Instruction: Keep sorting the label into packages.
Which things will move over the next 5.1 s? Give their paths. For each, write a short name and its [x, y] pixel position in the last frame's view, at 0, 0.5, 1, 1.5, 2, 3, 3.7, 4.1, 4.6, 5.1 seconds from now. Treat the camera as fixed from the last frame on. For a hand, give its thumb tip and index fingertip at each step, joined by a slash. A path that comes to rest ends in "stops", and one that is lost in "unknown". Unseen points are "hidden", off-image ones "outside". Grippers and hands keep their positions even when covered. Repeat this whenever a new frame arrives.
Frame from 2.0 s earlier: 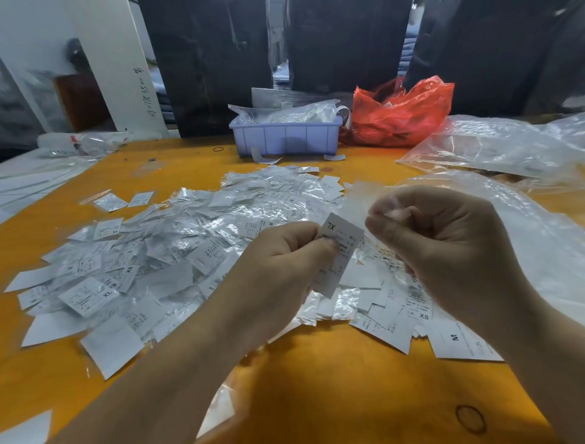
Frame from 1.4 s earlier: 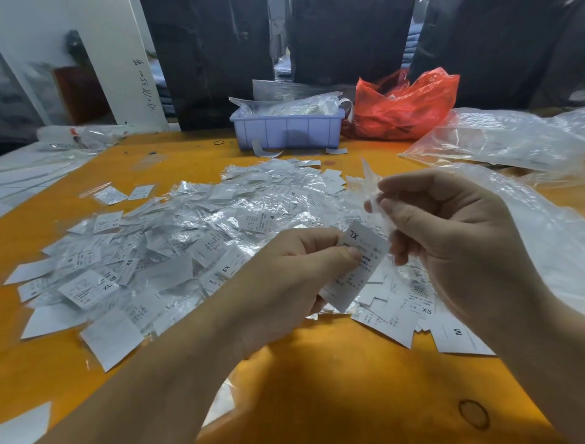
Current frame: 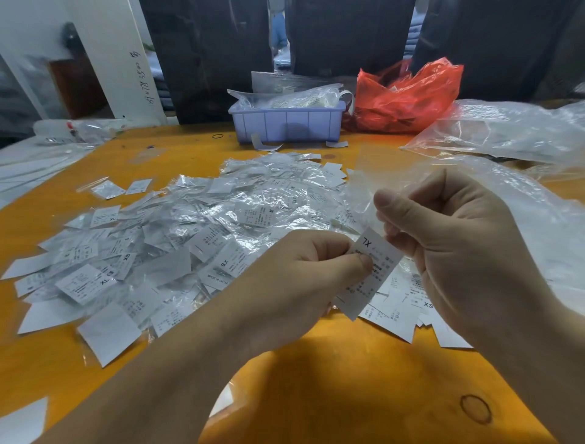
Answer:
white XL size label: [367, 273] [360, 269] [347, 268] [345, 266] [345, 253] [335, 237] [330, 245] [324, 240] [335, 231] [345, 231]
small clear plastic bag: [379, 197] [374, 197] [370, 201] [367, 202] [368, 192] [365, 191] [356, 200] [343, 195] [337, 187] [335, 185]
left hand: [371, 260]/[384, 278] [365, 248]/[376, 271] [356, 249]/[342, 273] [354, 247]/[346, 281] [347, 223]/[361, 252] [329, 209]/[342, 243] [332, 204]/[349, 229] [321, 200]/[331, 219] [333, 207]/[343, 218] [354, 221]/[350, 228]
right hand: [383, 198]/[404, 213] [381, 202]/[401, 221] [372, 214]/[391, 223] [372, 218]/[392, 224] [371, 218]/[390, 227] [359, 212]/[352, 240] [347, 233]/[352, 255] [322, 269]/[326, 280] [351, 239]/[338, 257] [357, 218]/[336, 238]

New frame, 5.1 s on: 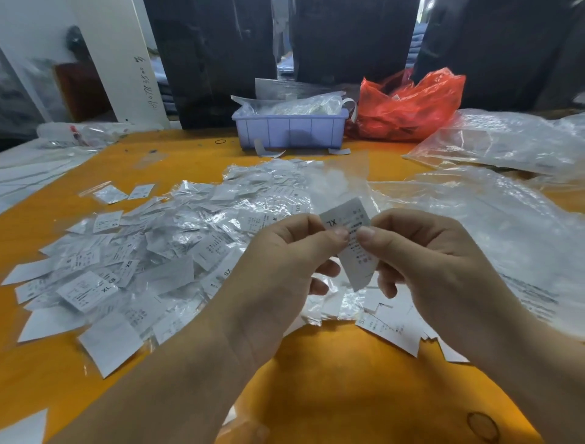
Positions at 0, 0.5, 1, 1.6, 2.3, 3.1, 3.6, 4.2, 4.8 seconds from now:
white XL size label: [352, 244] [358, 255] [364, 262] [381, 253] [384, 271] [382, 276] [381, 272] [370, 274] [356, 249]
small clear plastic bag: [342, 197] [347, 220] [350, 234] [375, 246] [379, 266] [377, 270] [375, 266] [368, 270] [356, 249]
left hand: [361, 234]/[357, 241] [351, 219]/[355, 242] [363, 235]/[367, 239] [352, 229]/[350, 230] [356, 252]/[358, 230] [361, 250]/[366, 244] [363, 258]/[369, 240] [362, 248]/[368, 230] [352, 246]/[348, 229]
right hand: [364, 231]/[342, 251] [355, 241]/[343, 267] [352, 245]/[342, 261] [366, 238]/[372, 262] [363, 265]/[379, 261] [346, 268]/[353, 284] [348, 277]/[346, 280] [347, 285]/[359, 297] [356, 262]/[372, 279]

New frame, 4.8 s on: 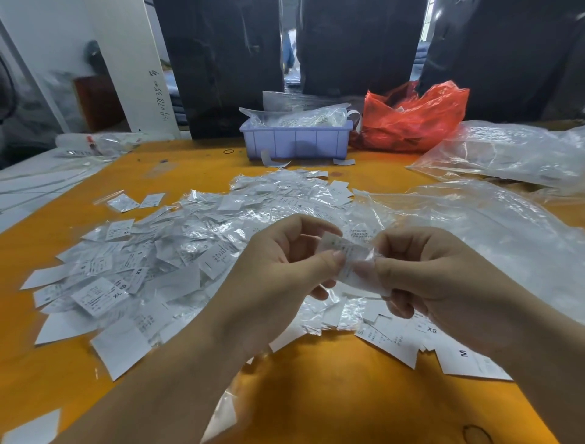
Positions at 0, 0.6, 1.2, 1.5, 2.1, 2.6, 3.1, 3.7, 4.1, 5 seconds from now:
white XL size label: [352, 263] [317, 274] [225, 283] stops
small clear plastic bag: [352, 263] [317, 274] [225, 283] stops
white S size label: hidden hidden hidden hidden [365, 289] [336, 259] [345, 275] [339, 271] [340, 267] [359, 275]
small clear plastic bag: hidden hidden hidden hidden hidden [377, 233] [364, 238] [362, 226] [362, 224] [379, 211]
left hand: [350, 259]/[346, 243] [320, 267]/[310, 234] [385, 312]/[385, 309] [381, 309]/[390, 289] [367, 276]/[378, 281] [338, 249]/[357, 236] [360, 253]/[367, 265] [358, 243]/[360, 256] [343, 226]/[367, 253] [360, 264]/[368, 213]
right hand: [354, 275]/[369, 292] [374, 260]/[373, 269] [432, 272]/[413, 257] [435, 278]/[431, 284] [428, 252]/[408, 251] [387, 234]/[373, 210] [376, 249]/[361, 217] [353, 265]/[352, 249] [356, 264]/[360, 267] [360, 251]/[391, 261]

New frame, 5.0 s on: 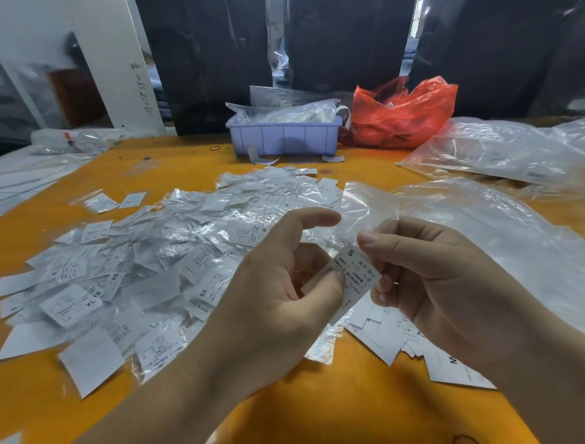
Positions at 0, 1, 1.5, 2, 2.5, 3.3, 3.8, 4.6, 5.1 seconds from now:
white S size label: [345, 281] [330, 269] [324, 256] [332, 268] [332, 270] [339, 272] [332, 269] [329, 258] [328, 259]
small clear plastic bag: [366, 212] [354, 222] [346, 226] [356, 229] [355, 233] [348, 229] [351, 233] [353, 233] [352, 238]
left hand: [346, 269]/[354, 215] [330, 258]/[331, 206] [321, 250]/[320, 208] [338, 255]/[331, 214] [337, 255]/[340, 225] [341, 260]/[349, 245] [337, 256]/[345, 244] [328, 262]/[337, 263] [337, 263]/[341, 268]
right hand: [345, 256]/[378, 266] [349, 266]/[357, 278] [343, 280]/[340, 293] [333, 255]/[331, 283] [332, 278]/[332, 293] [344, 229]/[324, 278] [345, 248]/[327, 291] [355, 256]/[338, 276] [353, 251]/[330, 271]

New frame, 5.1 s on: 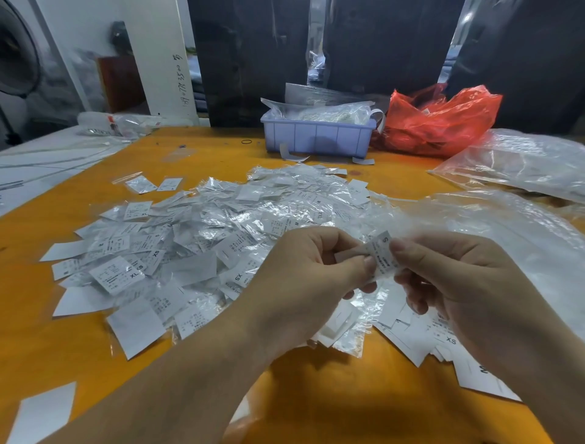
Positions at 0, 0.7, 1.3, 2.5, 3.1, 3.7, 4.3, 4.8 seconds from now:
white S size label: [368, 255] [357, 252] [360, 261] [362, 252] [364, 244] [361, 262] [371, 261] [368, 273]
small clear plastic bag: [398, 236] [393, 244] [392, 256] [389, 272] [388, 270] [387, 283] [388, 282] [387, 289]
left hand: [377, 260]/[380, 265] [357, 255]/[368, 258] [366, 263]/[364, 268] [367, 263]/[374, 260] [378, 258]/[381, 256] [376, 274]/[378, 276] [377, 267]/[377, 284] [377, 288]/[385, 287]
right hand: [400, 248]/[371, 266] [388, 255]/[381, 273] [395, 268]/[381, 280] [402, 282]/[375, 278] [390, 278]/[367, 274] [384, 275]/[367, 275] [390, 271]/[368, 279] [384, 275]/[364, 270]

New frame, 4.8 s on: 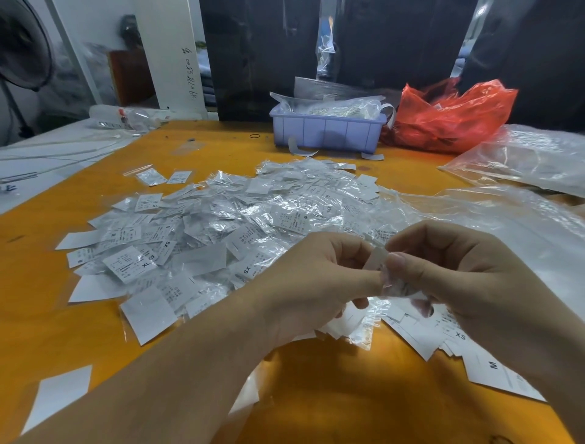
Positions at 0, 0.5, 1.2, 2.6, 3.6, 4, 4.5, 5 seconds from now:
white S size label: [379, 265] [375, 240] [374, 244] [381, 255] [385, 240] [401, 249] [412, 233] [418, 227]
small clear plastic bag: [398, 282] [387, 247] [383, 249] [388, 257] [387, 245] [401, 254] [408, 245] [408, 233]
left hand: [388, 281]/[396, 280] [389, 259]/[386, 254] [406, 258]/[400, 273] [383, 261]/[386, 268] [381, 242]/[382, 238] [381, 243]/[388, 244] [380, 239]/[383, 246] [402, 256]/[400, 243]
right hand: [396, 267]/[375, 262] [412, 282]/[388, 235] [407, 287]/[387, 229] [389, 275]/[391, 279] [405, 263]/[402, 278] [408, 251]/[393, 266] [421, 245]/[441, 261] [412, 252]/[393, 247]

